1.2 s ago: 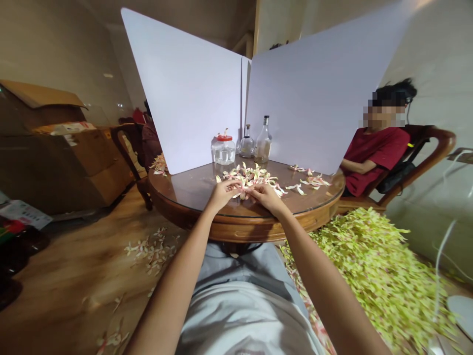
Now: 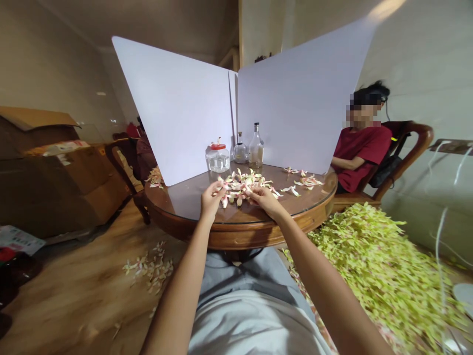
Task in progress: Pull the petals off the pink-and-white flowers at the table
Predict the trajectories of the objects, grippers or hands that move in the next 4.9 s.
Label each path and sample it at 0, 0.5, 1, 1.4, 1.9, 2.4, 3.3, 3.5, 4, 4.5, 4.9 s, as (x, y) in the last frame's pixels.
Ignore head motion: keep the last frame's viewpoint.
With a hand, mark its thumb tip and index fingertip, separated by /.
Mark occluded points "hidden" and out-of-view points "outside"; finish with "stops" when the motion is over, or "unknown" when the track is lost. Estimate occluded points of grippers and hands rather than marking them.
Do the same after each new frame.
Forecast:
pink-and-white flower: (239, 196) (236, 202) (241, 198) (240, 198) (237, 198) (245, 214) stops
left hand: (223, 187)/(221, 183) (235, 194)/(234, 196) (211, 184)/(212, 186) (232, 191)/(227, 185) (228, 190)/(227, 194) (226, 189)/(223, 187) (234, 196)/(238, 193) (240, 201)/(241, 194) (232, 194)/(234, 192) (236, 195)/(235, 195) (236, 195)/(235, 196)
right hand: (245, 192)/(247, 200) (239, 202)/(244, 209) (243, 192)/(248, 203) (242, 195)/(246, 202) (242, 196)/(249, 204) (254, 184)/(258, 175) (242, 196)/(245, 195) (242, 193)/(242, 192) (239, 191)/(240, 188) (237, 196)/(240, 196) (236, 196)/(240, 198)

